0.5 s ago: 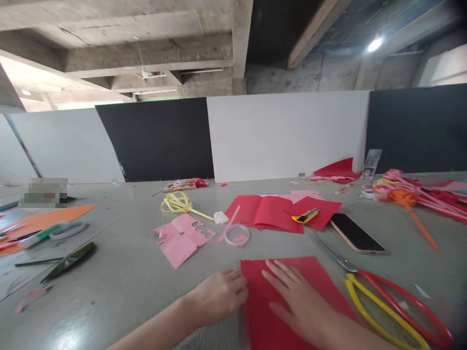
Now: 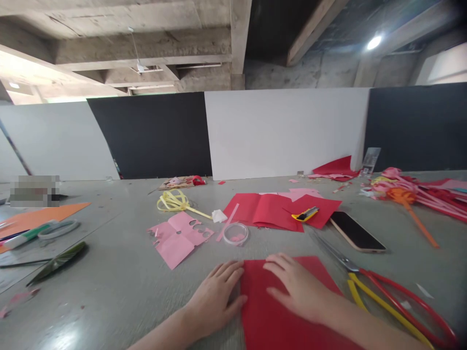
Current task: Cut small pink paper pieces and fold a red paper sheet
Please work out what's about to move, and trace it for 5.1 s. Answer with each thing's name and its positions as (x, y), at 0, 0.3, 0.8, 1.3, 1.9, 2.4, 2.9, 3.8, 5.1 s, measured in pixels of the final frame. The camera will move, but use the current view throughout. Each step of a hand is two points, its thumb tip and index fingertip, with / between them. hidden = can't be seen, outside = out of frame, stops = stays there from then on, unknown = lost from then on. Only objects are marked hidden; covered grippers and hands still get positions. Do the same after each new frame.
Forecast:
red paper sheet: (290, 308) (291, 304) (299, 303) (297, 305) (291, 306) (288, 306) (290, 307) (268, 316) (207, 312)
left hand: (243, 298)/(249, 273) (244, 298)/(251, 270) (245, 304)/(251, 270) (239, 289)/(242, 264) (256, 325)/(253, 277) (256, 329)/(254, 283) (262, 334)/(254, 279) (235, 293)/(244, 287) (259, 279)/(255, 274)
right hand: (272, 287)/(262, 267) (275, 260)/(274, 258) (307, 254)/(303, 251) (311, 260)/(308, 249) (286, 260)/(275, 262) (248, 262)/(240, 267) (247, 262)/(240, 267) (251, 260)/(250, 259) (279, 299)/(260, 291)

